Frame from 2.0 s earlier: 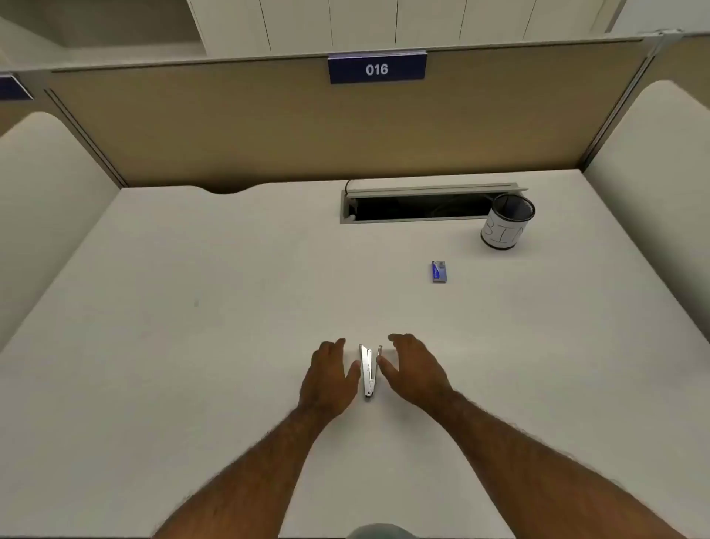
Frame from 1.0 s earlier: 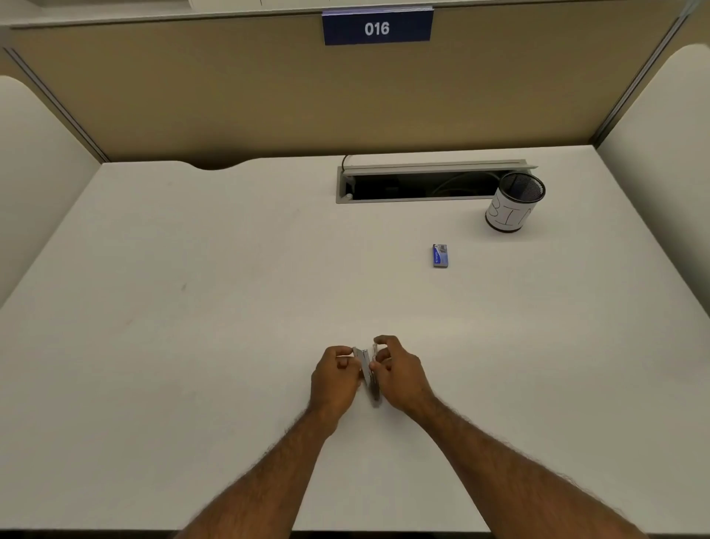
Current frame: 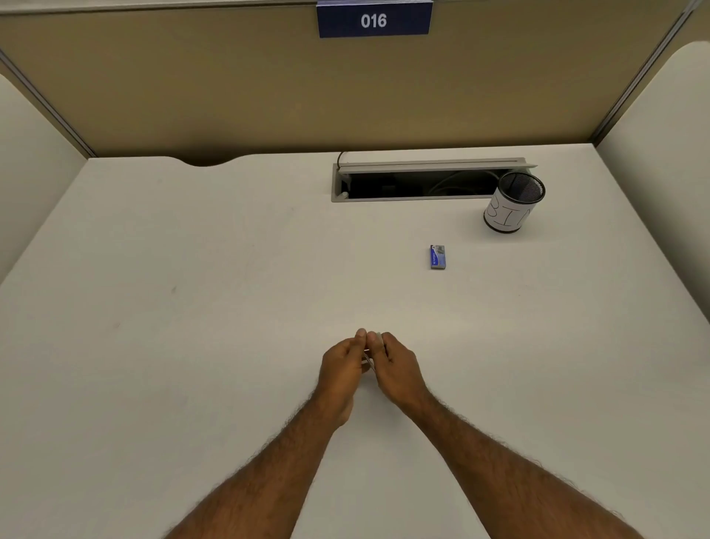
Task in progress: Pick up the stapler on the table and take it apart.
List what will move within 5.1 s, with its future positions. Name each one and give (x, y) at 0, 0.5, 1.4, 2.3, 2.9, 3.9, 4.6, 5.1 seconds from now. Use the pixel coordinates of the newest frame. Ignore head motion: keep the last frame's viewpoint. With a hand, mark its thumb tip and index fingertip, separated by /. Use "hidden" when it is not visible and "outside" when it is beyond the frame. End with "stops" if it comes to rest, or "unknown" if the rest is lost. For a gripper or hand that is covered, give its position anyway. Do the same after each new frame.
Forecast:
silver metal stapler: (367, 360) (380, 337) (387, 330) (375, 366) (374, 374) (375, 372) (348, 340) (369, 338)
left hand: (362, 332)/(379, 340) (369, 328)/(389, 337) (358, 332)/(375, 347) (369, 323)/(384, 324) (372, 340)/(389, 342) (373, 337)/(389, 344) (324, 317)/(339, 316) (348, 329)/(371, 330)
right hand: (373, 333)/(370, 356) (371, 323)/(374, 347) (423, 302)/(411, 300) (369, 317)/(374, 318) (374, 326)/(379, 334) (378, 329)/(385, 336) (361, 333)/(377, 326) (395, 312)/(396, 304)

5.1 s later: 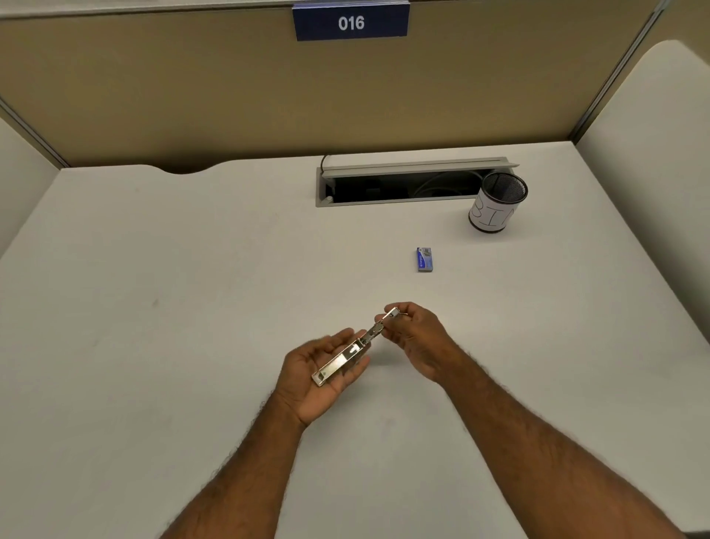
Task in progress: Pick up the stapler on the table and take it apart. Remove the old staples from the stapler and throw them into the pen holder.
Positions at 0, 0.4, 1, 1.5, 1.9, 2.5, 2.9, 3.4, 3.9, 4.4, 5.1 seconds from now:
silver metal stapler: (357, 347) (357, 368) (349, 379) (345, 390) (339, 381) (348, 383) (344, 389) (354, 381) (339, 365) (342, 361) (350, 343)
small piece of old staples: hidden hidden hidden hidden hidden hidden hidden hidden (386, 351) (386, 334) (395, 308)
left hand: (336, 339)/(359, 338) (352, 339)/(375, 343) (348, 343)/(366, 359) (348, 349)/(362, 353) (343, 354)/(353, 350) (335, 352)/(356, 360) (345, 352)/(340, 365) (359, 346)/(350, 355) (336, 349)/(349, 352) (339, 336)/(357, 342) (348, 317)/(366, 323)
right hand: (383, 319)/(383, 310) (360, 322)/(363, 309) (358, 337)/(356, 336) (340, 361)/(342, 360) (339, 366)/(334, 355) (351, 360)/(346, 359) (354, 372)/(343, 363) (365, 379)/(360, 369) (386, 354)/(369, 342) (385, 337)/(373, 323) (393, 309)/(390, 299)

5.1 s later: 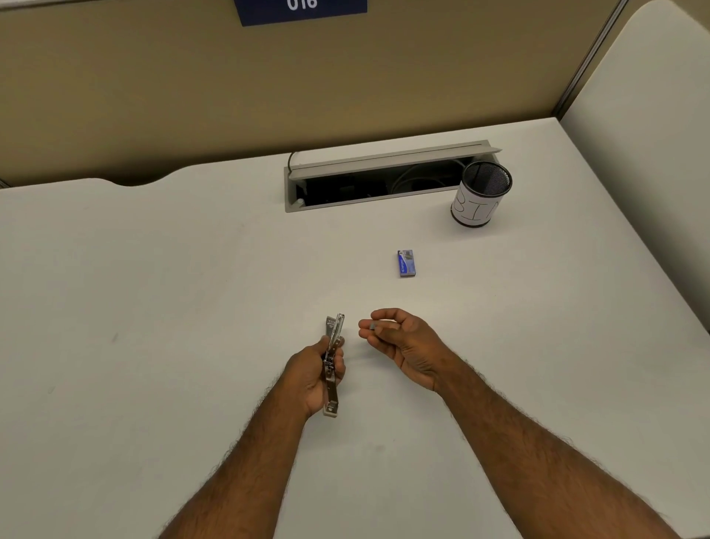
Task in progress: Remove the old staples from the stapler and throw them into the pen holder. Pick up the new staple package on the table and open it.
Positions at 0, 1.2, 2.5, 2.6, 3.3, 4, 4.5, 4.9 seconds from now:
silver metal stapler: (331, 366) (339, 349) (338, 323) (338, 325) (346, 321) stops
small blue staple box: (406, 263) (406, 263) (406, 263) (406, 263) (404, 265) (398, 295) (378, 316) (363, 324)
left hand: (327, 337)/(347, 343) (336, 321)/(351, 328) (340, 300)/(353, 307) (340, 300)/(352, 307) (343, 310)/(348, 308) (348, 310)/(337, 309) (369, 311)/(378, 309) (369, 320)/(365, 315)
right hand: (374, 327)/(370, 316) (384, 307)/(386, 299) (497, 161)/(492, 156) (481, 173)/(476, 168) (400, 277)/(402, 246) (390, 306)/(395, 275) (369, 336)/(374, 298) (373, 322)/(378, 324)

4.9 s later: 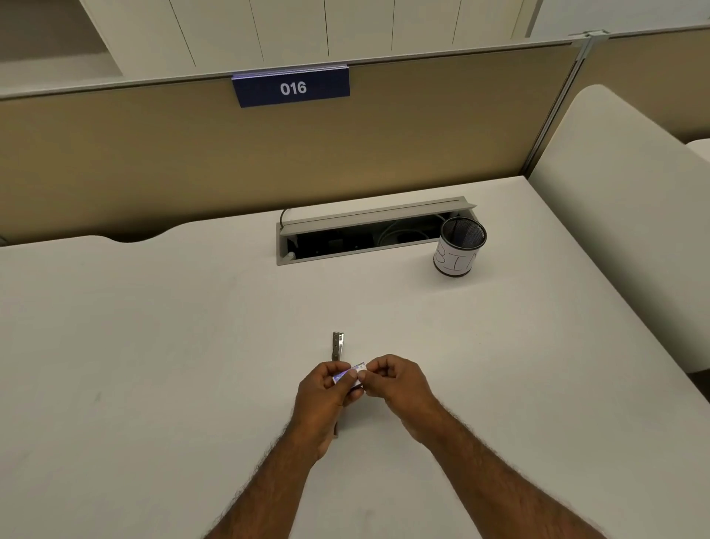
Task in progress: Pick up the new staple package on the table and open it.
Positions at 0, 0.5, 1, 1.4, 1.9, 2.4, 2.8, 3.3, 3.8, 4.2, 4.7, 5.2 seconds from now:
small blue staple box: (349, 377) (359, 381) (349, 384) (341, 377) (342, 385) (345, 386) (345, 384) (343, 384) (343, 391) (345, 396) (342, 393) (345, 387)
left hand: (355, 373)/(351, 367) (347, 380)/(350, 380) (350, 382)/(344, 363) (340, 372)/(326, 359) (345, 388)/(340, 375) (350, 397)/(342, 375) (345, 395)/(340, 376) (340, 387)/(337, 376) (340, 391)/(337, 380) (344, 396)/(340, 384) (341, 393)/(337, 383) (340, 389)/(336, 380)
right hand: (360, 375)/(365, 376) (371, 369)/(364, 373) (362, 360)/(360, 358) (355, 378)/(358, 377) (347, 386)/(351, 376) (371, 381)/(363, 373) (376, 380)/(369, 377) (367, 378)/(363, 375) (370, 387)/(364, 384) (367, 399)/(367, 390) (358, 392)/(364, 386) (376, 375)/(372, 369)

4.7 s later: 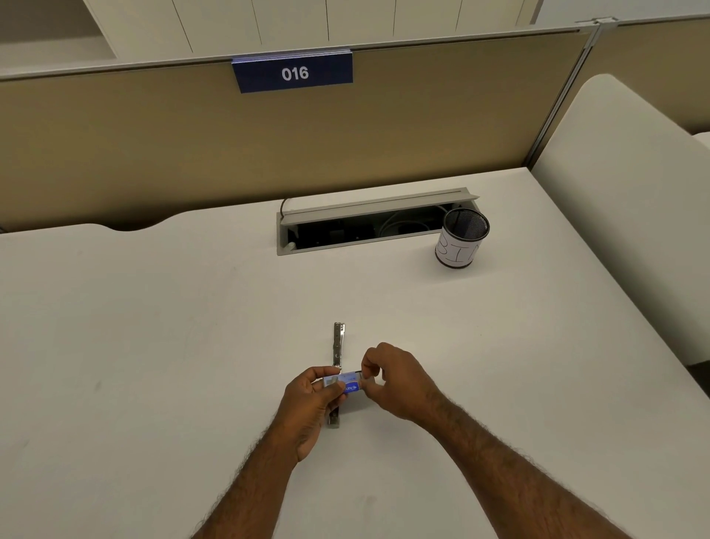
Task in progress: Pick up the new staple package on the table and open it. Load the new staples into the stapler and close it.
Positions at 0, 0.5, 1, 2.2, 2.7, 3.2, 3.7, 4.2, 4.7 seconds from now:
silver metal stapler: (336, 371) (336, 371) (336, 371) (336, 371) (336, 371) (336, 371) (336, 373) (320, 410) (297, 415)
small blue staple box: (344, 382) (347, 377) (360, 369) (383, 340) (394, 309) (388, 309) stops
strip of new staples: hidden (376, 367) (410, 375) hidden hidden hidden hidden hidden hidden
left hand: (343, 383)/(339, 373) (342, 378)/(338, 369) (354, 374)/(350, 363) (385, 343)/(381, 332) (394, 305)/(388, 299) (322, 348)/(320, 330) (325, 382)/(324, 371) (332, 370)/(333, 375) (311, 357)/(320, 365)
right hand: (360, 382)/(366, 376) (378, 365)/(375, 359) (396, 357)/(394, 368) (402, 340)/(399, 342) (404, 312)/(402, 313) (375, 346)/(382, 354) (320, 385)/(333, 394) (328, 415)/(344, 420) (390, 386)/(380, 380)

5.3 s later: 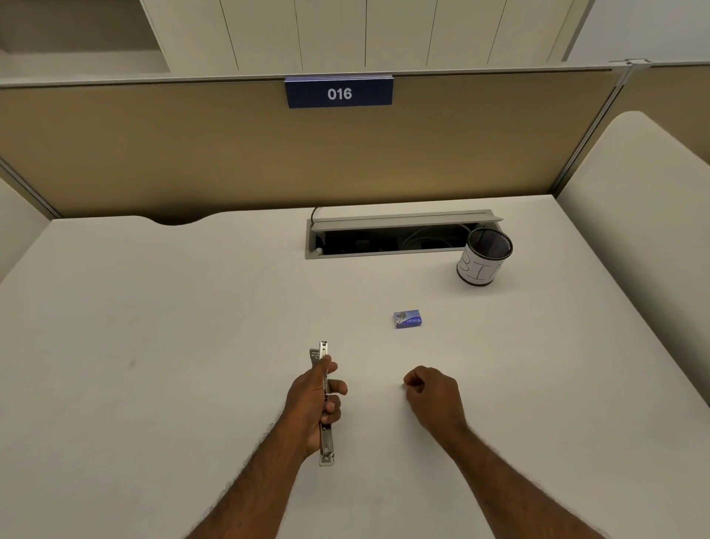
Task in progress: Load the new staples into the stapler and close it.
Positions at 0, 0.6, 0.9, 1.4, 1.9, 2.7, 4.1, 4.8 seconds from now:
left hand: (328, 358)/(339, 369) (328, 361)/(339, 372) (328, 362)/(337, 372) (328, 361)/(338, 370) (329, 360)/(340, 370) (339, 354)/(353, 371) (331, 362)/(352, 369) (327, 377)/(349, 385)
right hand: (412, 389)/(406, 387) (400, 387)/(402, 383) (399, 382)/(400, 387) (402, 381)/(395, 375) (392, 393)/(389, 378) (344, 363)/(338, 356) (356, 393)/(348, 378) (395, 394)/(392, 382)

